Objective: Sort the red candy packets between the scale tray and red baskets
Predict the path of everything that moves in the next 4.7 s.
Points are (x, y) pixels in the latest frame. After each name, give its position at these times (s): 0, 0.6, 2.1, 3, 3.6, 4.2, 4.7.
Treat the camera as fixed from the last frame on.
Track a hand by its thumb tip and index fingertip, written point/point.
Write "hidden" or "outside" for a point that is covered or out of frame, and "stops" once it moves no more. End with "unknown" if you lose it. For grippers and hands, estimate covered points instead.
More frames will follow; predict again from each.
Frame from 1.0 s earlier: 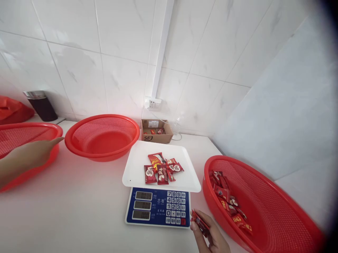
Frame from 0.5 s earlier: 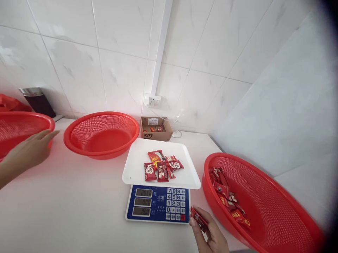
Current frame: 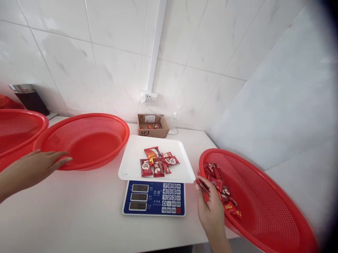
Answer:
bunch of red and yellow snack packets: (151, 160) (152, 157) hidden (101, 149) stops
bunch of three red candy packets: (170, 162) (170, 162) (170, 162) (170, 162) (174, 161) (129, 133) hidden
dark red candy packet: (203, 186) (206, 175) (207, 172) (205, 173) (206, 172) (204, 172) (196, 167)
left hand: (59, 159)/(69, 159) (152, 171)/(154, 161) (126, 140)/(133, 131) (137, 144)/(137, 134) (178, 168)/(178, 162) (130, 133)/(133, 133) (119, 145)/(121, 139)
right hand: (197, 185)/(196, 178) (202, 172)/(201, 167) (201, 173)/(199, 169) (201, 173)/(198, 169) (200, 173)/(198, 169) (200, 174)/(198, 170) (192, 168)/(191, 165)

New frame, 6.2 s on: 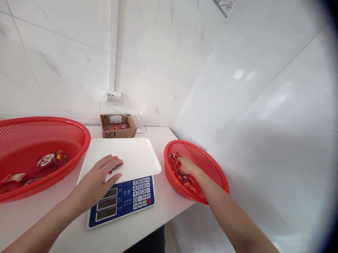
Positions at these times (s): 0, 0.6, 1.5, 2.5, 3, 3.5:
large red snack packet: hidden (109, 155) (102, 169) hidden hidden (98, 173)
left hand: (119, 173)/(121, 163) (105, 153)/(113, 151) (99, 150)/(104, 166) unknown
right hand: (176, 156)/(178, 156) (118, 186)/(117, 162) (175, 181)/(172, 175) (182, 169)/(183, 168) unknown

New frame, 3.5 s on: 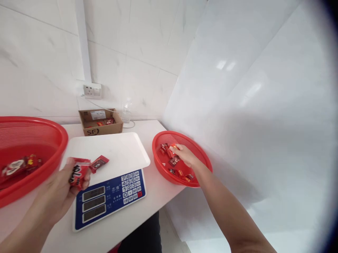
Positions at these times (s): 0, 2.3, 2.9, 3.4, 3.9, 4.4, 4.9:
large red snack packet: (78, 173) hidden (71, 180) (45, 203) (89, 207) (48, 210) (30, 225)
small orange-red candy: (174, 148) (125, 162) (125, 162) (125, 162) (125, 162) hidden hidden
small red candy packet: (170, 153) (112, 159) (112, 159) (112, 159) (112, 159) (112, 159) (115, 161)
small red candy packet: hidden hidden (119, 153) (94, 156) stops
dark red packet with white logo: hidden hidden (132, 143) (131, 146) (106, 205) (78, 198) (62, 211)
small orange-red candy: hidden hidden hidden (123, 147) (100, 166) (69, 192) (52, 204)
right hand: (169, 147)/(173, 153) (166, 161)/(164, 156) (124, 148)/(129, 143) (123, 151)/(129, 146) (107, 210)/(96, 205) (114, 175)/(107, 166) (114, 163)/(108, 160)

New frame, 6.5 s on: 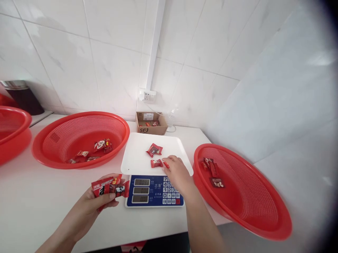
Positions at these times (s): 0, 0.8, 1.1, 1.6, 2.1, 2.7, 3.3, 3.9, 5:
large red snack packet: (104, 190) (105, 190) (113, 190) (132, 220) (128, 210) (100, 193) (107, 201) (114, 198) (114, 199)
small orange-red candy: (166, 164) (163, 158) (164, 158) (164, 154) stops
dark red packet with white logo: (121, 189) (122, 191) (130, 195) (148, 226) (147, 229) (178, 216) (171, 162) (171, 163) (170, 160)
small orange-red candy: (116, 181) (118, 182) (125, 184) (142, 206) (138, 207) (113, 190) (122, 201) (128, 199) (126, 200)
left hand: (118, 190)/(117, 177) (120, 191)/(119, 177) (126, 195)/(127, 179) (144, 229)/(147, 210) (139, 201)/(141, 201) (115, 190)/(114, 181) (124, 199)/(124, 196) (130, 198)/(131, 195) (130, 198)/(130, 197)
right hand: (164, 165)/(160, 160) (159, 163)/(157, 153) (163, 164)/(160, 156) (148, 232)/(148, 233) (154, 231)/(154, 245) (187, 222)/(180, 232) (176, 166)/(175, 171) (172, 168)/(170, 162) (174, 157)/(170, 157)

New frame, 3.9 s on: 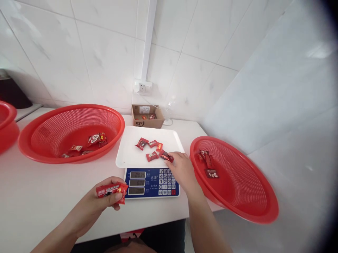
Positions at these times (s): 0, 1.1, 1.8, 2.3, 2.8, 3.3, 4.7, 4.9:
large red snack packet: (108, 192) (107, 192) (115, 196) (131, 207) (123, 201) (126, 200) (150, 202) (152, 202)
small orange-red candy: (122, 192) (120, 193) (127, 197) (143, 205) (158, 192) (157, 194) hidden hidden
left hand: (124, 191)/(125, 188) (124, 191)/(125, 190) (129, 196)/(129, 187) (144, 210)/(142, 190) (132, 191)/(133, 185) (130, 186)/(135, 184) (150, 207)/(150, 217) (153, 210)/(151, 221)
right hand: (167, 160)/(166, 155) (170, 150)/(165, 150) (157, 172)/(153, 170) (143, 205)/(145, 207) (162, 186)/(157, 188) (161, 187)/(155, 188) (150, 205)/(143, 197) (149, 201)/(143, 197)

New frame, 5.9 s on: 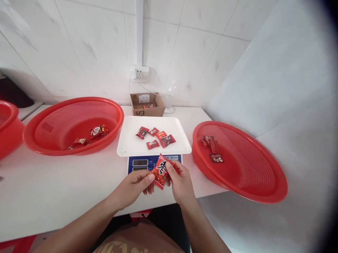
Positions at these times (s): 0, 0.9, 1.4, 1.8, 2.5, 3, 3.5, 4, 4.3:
large red snack packet: (161, 171) (185, 168) (188, 169) (185, 172) (178, 171) (180, 172) (160, 173) (130, 187) (114, 182)
small red candy packet: (153, 144) (154, 144) (148, 146) (147, 142) (146, 135) (149, 136) (152, 136) stops
small red candy packet: (154, 131) (154, 131) (154, 131) hidden hidden hidden (149, 123) stops
dark red packet with white logo: (167, 141) (167, 141) (167, 141) (169, 138) (160, 131) (161, 130) (158, 129) stops
small orange-red candy: hidden hidden hidden hidden hidden hidden hidden (158, 193) (164, 188)
left hand: (156, 174)/(156, 187) (152, 148)/(154, 143) (153, 147)/(154, 130) (169, 141)/(170, 133) (154, 139)/(158, 125) (162, 135)/(165, 127) (157, 183)/(160, 162) (131, 193)/(138, 177) (118, 186)/(121, 180)
right hand: (166, 161)/(166, 172) (190, 159)/(184, 158) (191, 160)/(184, 160) (189, 164)/(182, 164) (181, 164)/(174, 167) (182, 165)/(175, 168) (158, 172)/(155, 172) (143, 202)/(140, 181) (160, 194)/(152, 175)

